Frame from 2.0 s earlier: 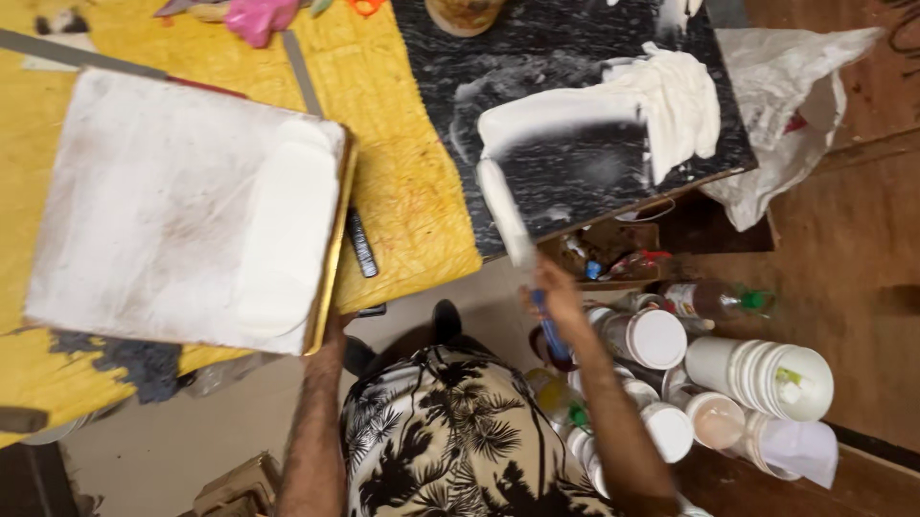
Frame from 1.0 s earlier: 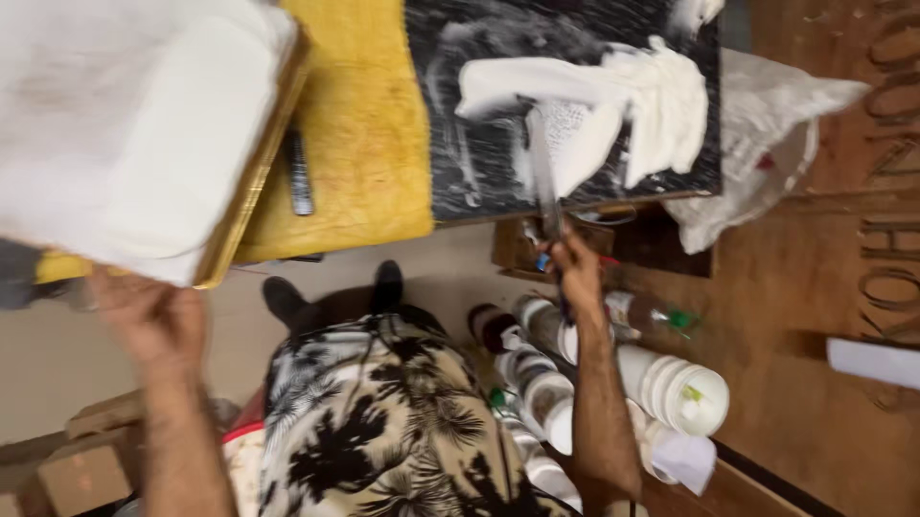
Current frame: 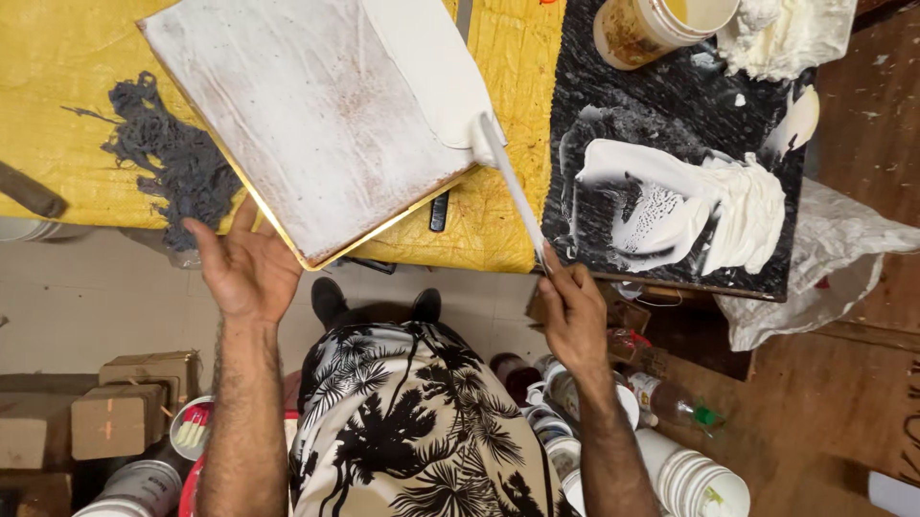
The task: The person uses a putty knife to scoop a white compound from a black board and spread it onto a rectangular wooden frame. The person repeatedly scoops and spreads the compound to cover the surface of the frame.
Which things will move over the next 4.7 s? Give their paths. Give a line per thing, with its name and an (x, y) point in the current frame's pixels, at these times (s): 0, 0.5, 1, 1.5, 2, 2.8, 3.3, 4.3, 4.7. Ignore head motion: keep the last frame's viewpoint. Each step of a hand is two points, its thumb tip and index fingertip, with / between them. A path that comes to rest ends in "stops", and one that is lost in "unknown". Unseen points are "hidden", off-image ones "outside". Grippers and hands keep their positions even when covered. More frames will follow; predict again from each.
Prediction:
square white-frosted cake on gold board: (319, 98) (311, 92) (312, 91) (315, 91) (360, 86) (323, 83) (312, 77) (299, 84) (353, 65)
blue-handled palette knife: (528, 218) (496, 204) (460, 223) (430, 237) (715, 284) (457, 219) (413, 226) (493, 195) (670, 234)
left hand: (182, 224)/(268, 181) (196, 216)/(275, 175) (200, 211)/(275, 172) (207, 209)/(276, 175) (237, 207)/(262, 156) (198, 194)/(248, 161) (224, 187)/(248, 149) (368, 277)/(357, 202) (400, 256)/(389, 229)
right hand: (547, 282)/(551, 250) (521, 260)/(518, 231) (497, 274)/(488, 246) (472, 290)/(466, 260) (697, 305)/(709, 289) (505, 279)/(494, 248) (469, 288)/(449, 254) (509, 262)/(509, 230) (650, 277)/(670, 252)

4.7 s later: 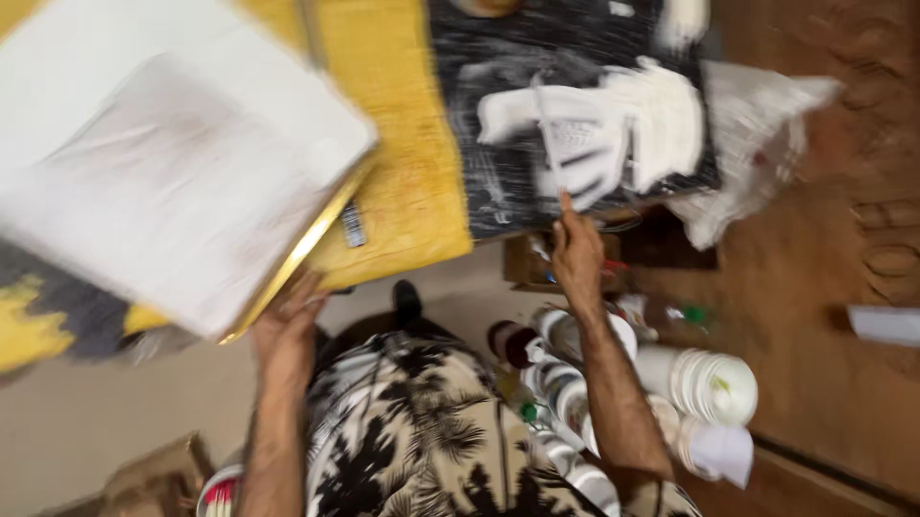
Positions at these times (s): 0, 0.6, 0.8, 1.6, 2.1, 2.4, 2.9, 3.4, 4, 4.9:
square white-frosted cake on gold board: (165, 144) (133, 236) (129, 235) (108, 222) (116, 216) (112, 213) (145, 227) (124, 191) (130, 197) (149, 190)
blue-handled palette knife: (558, 175) (606, 202) (555, 215) (591, 196) (551, 225) (498, 197) (623, 202) (517, 236) (543, 208) (562, 237)
left hand: (313, 307)/(291, 285) (329, 319)/(279, 292) (329, 320)/(280, 295) (327, 319)/(283, 297) (331, 314)/(288, 291) (331, 313)/(288, 289) (336, 307)/(295, 282) (342, 307)/(301, 283) (339, 307)/(298, 283) (207, 302)/(203, 274)
right hand: (557, 222)/(565, 192) (600, 227)/(604, 222) (562, 230)/(565, 221) (581, 231)/(579, 209) (543, 253)/(550, 230) (523, 236)/(525, 214) (621, 223)/(631, 200) (529, 253)/(530, 229) (543, 233)/(542, 221) (576, 260)/(575, 242)

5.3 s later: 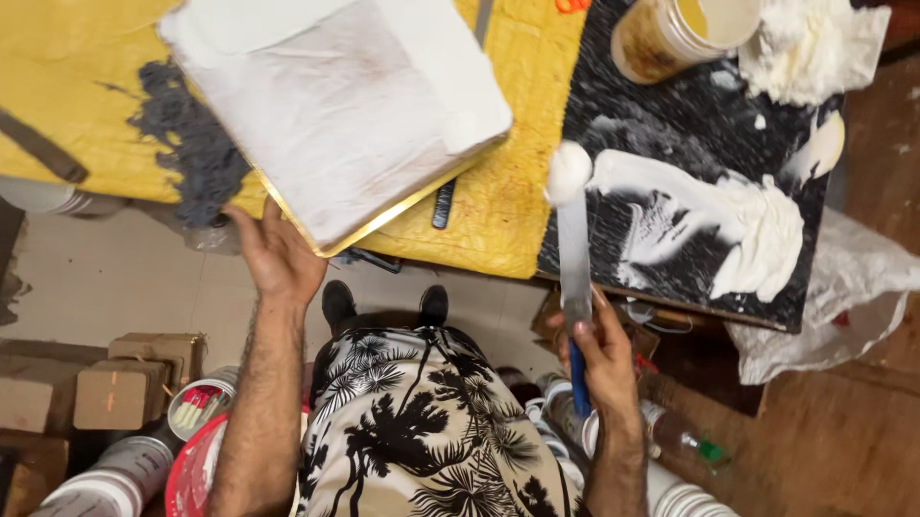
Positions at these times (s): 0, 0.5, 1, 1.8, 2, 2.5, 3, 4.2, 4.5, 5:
square white-frosted cake on gold board: (338, 86) (328, 101) (332, 91) (376, 93) (364, 116) (354, 110) (352, 90) (333, 117) (341, 114) (349, 112)
blue-handled palette knife: (575, 280) (493, 195) (506, 181) (722, 325) (637, 289) (716, 256) (652, 308) (711, 322) (690, 320) (678, 307)
left hand: (221, 212)/(279, 178) (222, 199)/(275, 165) (226, 191)/(279, 154) (408, 242)/(391, 216) (443, 277)/(414, 229) (432, 276)/(404, 215) (429, 263)/(399, 211) (432, 286)/(401, 229) (434, 284)/(406, 222) (433, 279)/(404, 249)
right hand: (573, 324)/(582, 285) (509, 257)/(506, 224) (519, 248)/(513, 215) (702, 336)/(722, 323) (642, 320)/(659, 301) (706, 279)/(725, 259) (655, 348)/(652, 335) (674, 341)/(690, 330) (656, 341)/(675, 313) (655, 334)/(693, 314)

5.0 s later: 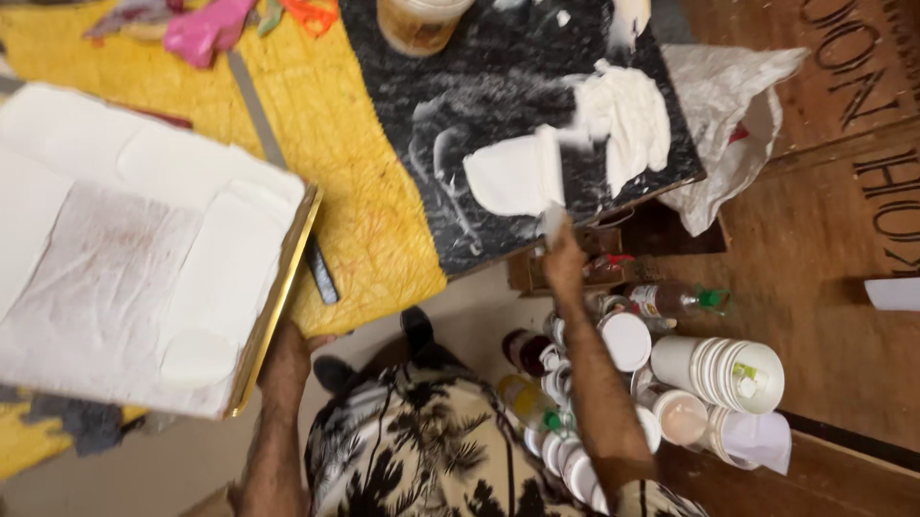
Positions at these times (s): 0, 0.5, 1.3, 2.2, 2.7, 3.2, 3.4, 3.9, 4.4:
square white-frosted cake on gold board: (132, 256) (132, 239) (137, 288) (110, 274) (113, 264) (115, 273) (120, 267) (116, 268) (98, 257)
blue-handled palette knife: (555, 215) (554, 186) (557, 222) (333, 310) (344, 309) (396, 264) (383, 251) (382, 228) (439, 200)
left hand: (332, 339)/(289, 331) (300, 323)/(271, 316) (308, 348)/(258, 326) (91, 428)/(88, 365) (164, 408)/(106, 357) (267, 409)/(207, 361) (297, 394)/(243, 340) (297, 391)/(239, 334) (288, 394)/(238, 356)
right hand: (552, 249)/(569, 213) (543, 230)/(545, 201) (566, 256)/(563, 254) (397, 337)/(367, 318) (404, 321)/(365, 313) (434, 311)/(420, 285) (416, 301)/(402, 273) (425, 278)/(406, 253) (465, 264)/(456, 229)

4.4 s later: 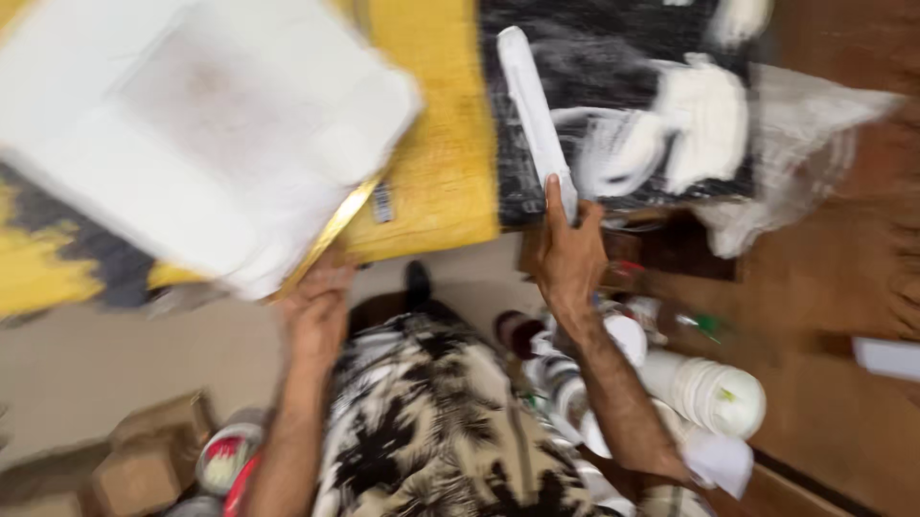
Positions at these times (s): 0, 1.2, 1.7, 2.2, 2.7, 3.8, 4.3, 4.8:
square white-frosted cake on gold board: (204, 101) (203, 111) (210, 122) (203, 132) (215, 129) (227, 134) (230, 168) (177, 131)
blue-handled palette knife: (546, 151) (572, 247) (454, 174) (429, 182) (372, 270) (638, 199) (634, 222) (631, 210)
left hand: (336, 296)/(301, 244) (165, 283)/(191, 231) (112, 281)/(155, 225) (121, 281)/(154, 221) (128, 276)/(158, 217) (307, 255)/(289, 236) (366, 265)/(314, 207) (362, 269)/(314, 232)
right hand: (547, 223)/(554, 185) (588, 273)/(580, 247) (484, 234)/(472, 198) (466, 243)/(443, 214) (430, 313)/(396, 291) (635, 242)/(640, 215) (644, 270)/(647, 237) (621, 237)/(626, 202)

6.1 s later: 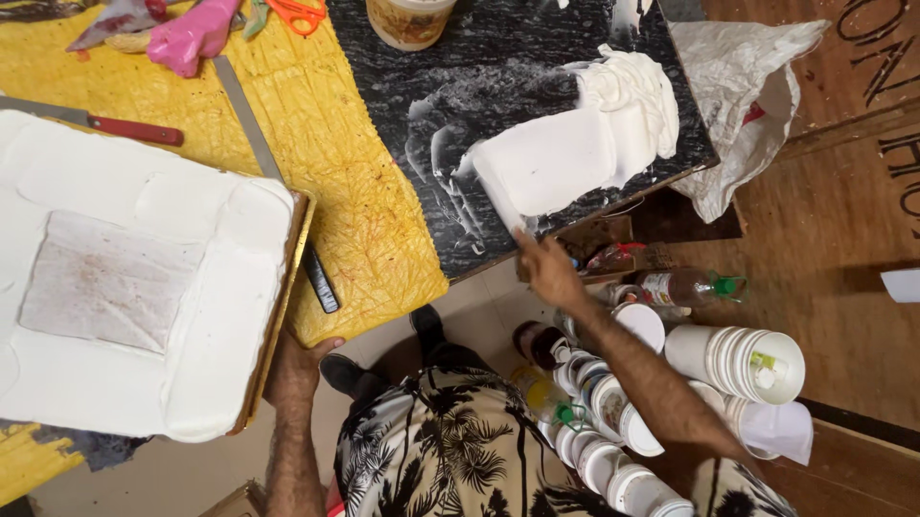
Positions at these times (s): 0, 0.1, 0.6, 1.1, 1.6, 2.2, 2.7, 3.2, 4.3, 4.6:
square white-frosted cake on gold board: (122, 276) (120, 279) (117, 278) (132, 261) (141, 261) (136, 262) (132, 246) (197, 217) (173, 267) (143, 269)
blue-handled palette knife: (510, 218) (571, 219) (568, 218) (615, 184) (536, 207) (641, 188) (487, 247) (530, 208) (606, 202) (533, 268)
left hand: (345, 344)/(282, 315) (345, 343)/(279, 315) (344, 341)/(281, 313) (348, 338)/(282, 317) (352, 336)/(279, 310) (350, 331)/(289, 311) (352, 316)/(299, 300) (342, 304)/(330, 301) (341, 325)/(278, 309) (340, 327)/(299, 324)
right hand: (552, 253)/(542, 220) (569, 253)/(559, 223) (584, 256)/(579, 222) (602, 228)/(598, 194) (541, 223)/(546, 211) (642, 220)/(647, 193) (496, 250)/(491, 235) (517, 252)/(532, 213) (621, 218)/(624, 196) (546, 292)/(544, 267)

